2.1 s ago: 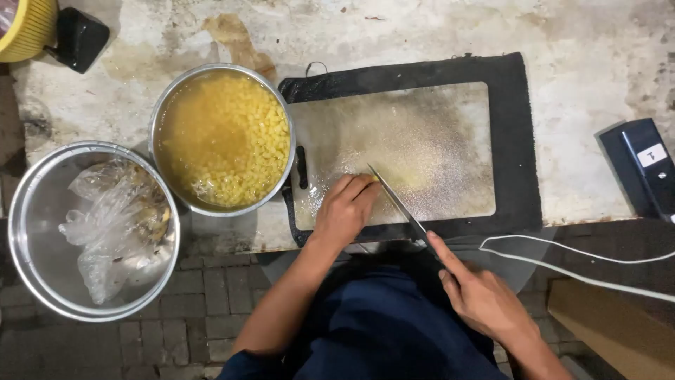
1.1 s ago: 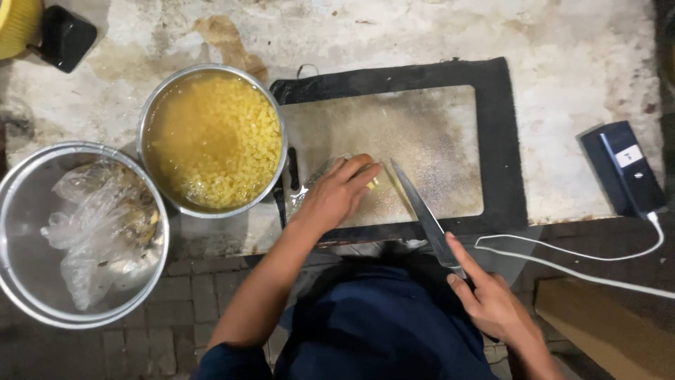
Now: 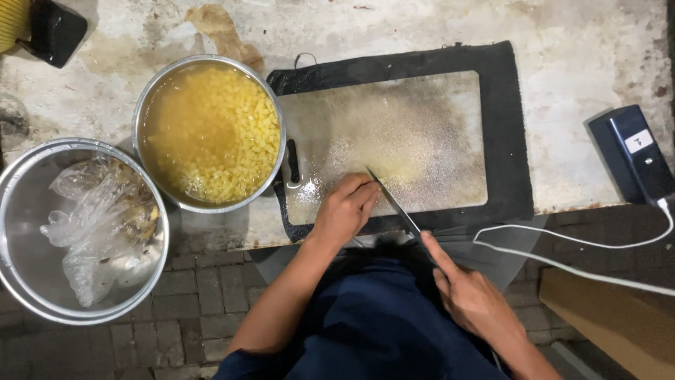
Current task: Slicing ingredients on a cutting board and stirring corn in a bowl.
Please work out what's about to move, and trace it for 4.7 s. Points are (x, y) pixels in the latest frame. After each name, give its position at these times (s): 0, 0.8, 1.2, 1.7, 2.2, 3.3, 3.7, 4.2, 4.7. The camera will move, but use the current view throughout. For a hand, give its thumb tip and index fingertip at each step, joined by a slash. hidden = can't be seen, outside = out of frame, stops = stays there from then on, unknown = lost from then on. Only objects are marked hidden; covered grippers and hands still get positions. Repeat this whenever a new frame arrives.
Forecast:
kitchen knife: (412, 226) (432, 223) (414, 227) (379, 217) (329, 208) (404, 215) stops
yellow potato piece: (377, 184) (381, 182) (381, 177) (345, 172) hidden hidden hidden hidden hidden
left hand: (377, 190)/(378, 184) (373, 192)/(375, 182) (384, 193)/(390, 182) (342, 182)/(342, 168) (190, 130)/(195, 118) (215, 109)/(189, 86) (208, 128)/(206, 105) (206, 131)/(220, 145) (209, 139)/(213, 127)
right hand: (437, 276)/(426, 229) (452, 270)/(448, 224) (435, 272)/(431, 225) (407, 263)/(395, 211) (369, 241)/(340, 197) (431, 263)/(424, 211) stops

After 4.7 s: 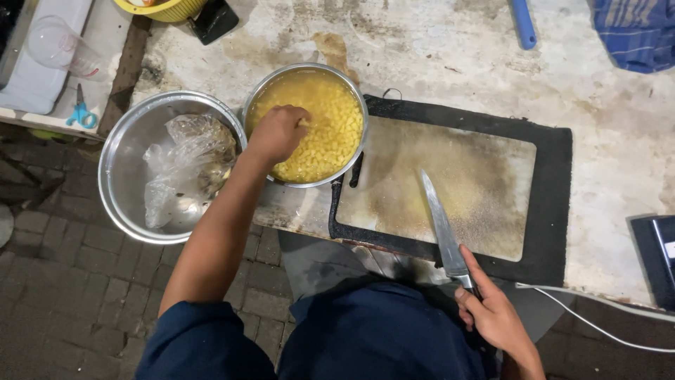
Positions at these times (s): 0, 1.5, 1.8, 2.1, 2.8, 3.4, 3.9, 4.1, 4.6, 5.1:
kitchen knife: (447, 241) (457, 243) (470, 246) (459, 256) (449, 252) (446, 261) (460, 263) (454, 259) stops
yellow potato piece: hidden (309, 118) (371, 160) (434, 203) (429, 201) (429, 201) (432, 209) stops
left hand: (304, 126)/(309, 119) (317, 113)/(322, 105) (420, 196)/(429, 198) (432, 219)/(432, 211) (426, 214)/(429, 209) (425, 215)/(426, 208) (435, 218)/(431, 203) (431, 218)/(427, 205) (426, 217)/(427, 205) (424, 216)/(423, 204)
right hand: (459, 290)/(461, 244) (465, 292)/(471, 248) (476, 295)/(482, 252) (473, 308)/(471, 265) (462, 296)/(460, 254) (460, 306)/(457, 264) (469, 315)/(473, 271) (465, 314)/(466, 269) stops

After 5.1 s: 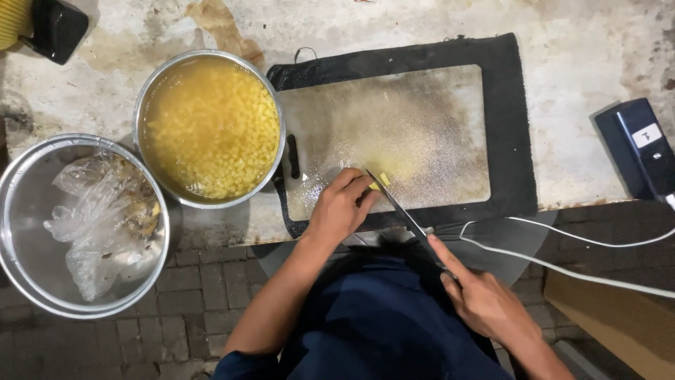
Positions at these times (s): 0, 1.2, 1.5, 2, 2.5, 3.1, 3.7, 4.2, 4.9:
kitchen knife: (417, 229) (433, 227) (408, 225) (362, 214) (388, 212) (410, 203) (423, 220) (425, 227) (425, 228)
left hand: (376, 192)/(372, 178) (371, 190)/(381, 171) (377, 191)/(386, 180) (314, 178)/(322, 167) (258, 122)/(258, 106) (237, 126)/(232, 162) (379, 193)/(372, 183) (381, 188)/(379, 185) (380, 191)/(380, 189)
right hand: (445, 280)/(432, 232) (452, 271)/(448, 226) (428, 269)/(423, 222) (387, 256)/(373, 203) (410, 257)/(402, 206) (432, 252)/(427, 205) (446, 277)/(440, 226) (447, 286)/(442, 233) (450, 279)/(442, 233)

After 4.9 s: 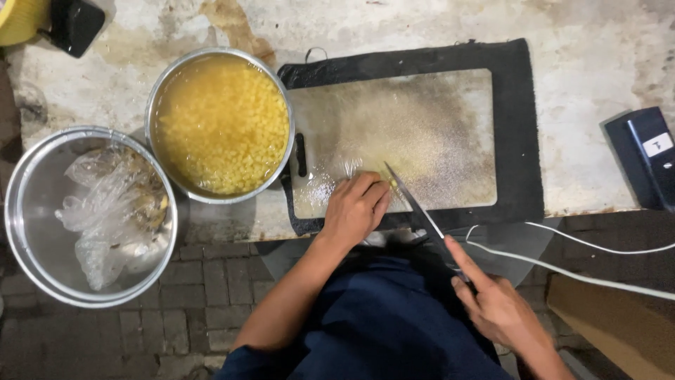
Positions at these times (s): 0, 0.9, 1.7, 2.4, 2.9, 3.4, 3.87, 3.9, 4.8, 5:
kitchen knife: (431, 229) (359, 218) (395, 224) (394, 223) (391, 226) (394, 226) stops
heap of diced yellow potato: (225, 127) (225, 127) (231, 140) (224, 148) (229, 141) (234, 134) (228, 137) (229, 136) (237, 130) (237, 130)
left hand: (387, 190)/(388, 188) (272, 145)/(268, 150) (183, 86)/(186, 100) (227, 111)/(223, 103) (229, 123)/(193, 90) (234, 127)/(224, 93) (227, 90)/(225, 86) (226, 91)/(228, 89) (222, 87)/(213, 104) (195, 104)/(200, 86)
right hand: (455, 281)/(448, 235) (388, 258)/(368, 210) (421, 271)/(412, 221) (420, 269)/(410, 220) (420, 272)/(406, 224) (422, 271)/(408, 223) (422, 271)/(408, 223) (422, 270)/(408, 222) (426, 274)/(413, 228) (423, 275)/(409, 228)

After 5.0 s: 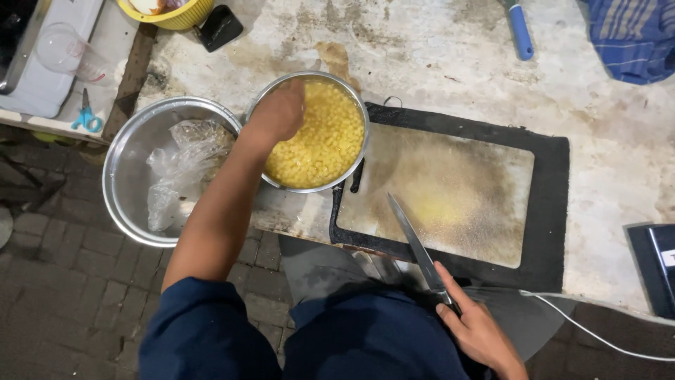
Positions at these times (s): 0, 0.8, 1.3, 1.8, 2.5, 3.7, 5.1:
kitchen knife: (423, 259) (422, 255) (428, 254) (427, 254) (432, 252) (459, 255) (465, 258)
left hand: (292, 107)/(299, 96) (326, 134)/(333, 106) (317, 127)/(326, 103) (305, 132)/(321, 130) (326, 137)/(329, 133) (414, 212)/(421, 217) (420, 215)/(421, 217)
right hand: (439, 307)/(435, 261) (440, 303)/(436, 257) (443, 302)/(442, 256) (444, 300)/(441, 256) (446, 299)/(444, 254) (467, 305)/(472, 263) (475, 299)/(475, 260)

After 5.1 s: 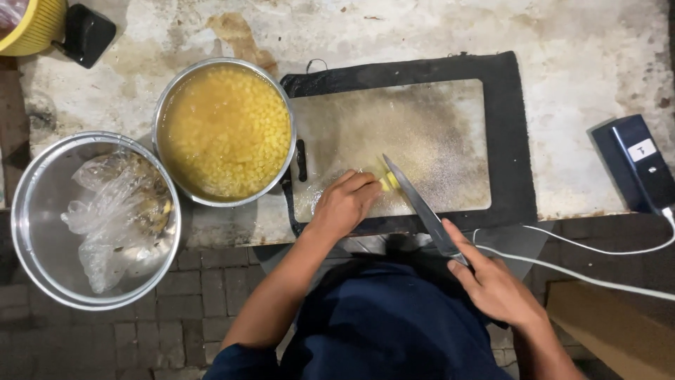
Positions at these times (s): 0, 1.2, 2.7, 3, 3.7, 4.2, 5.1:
kitchen knife: (432, 223) (442, 230) (426, 232) (423, 236) (420, 237) (441, 227) (394, 222)
yellow potato piece: (388, 182) (391, 182) (388, 180) (388, 181) (388, 182) (388, 183) (367, 174)
left hand: (376, 190)/(378, 192) (384, 187)/(392, 174) (384, 191)/(384, 187) (382, 192)/(383, 186) (383, 193)/(382, 187) (381, 191)/(384, 181) (368, 189)/(375, 177)
right hand: (452, 263)/(443, 220) (459, 275)/(457, 230) (446, 274)/(438, 229) (447, 284)/(439, 237) (442, 283)/(432, 236) (457, 270)/(454, 224) (414, 267)/(411, 215)

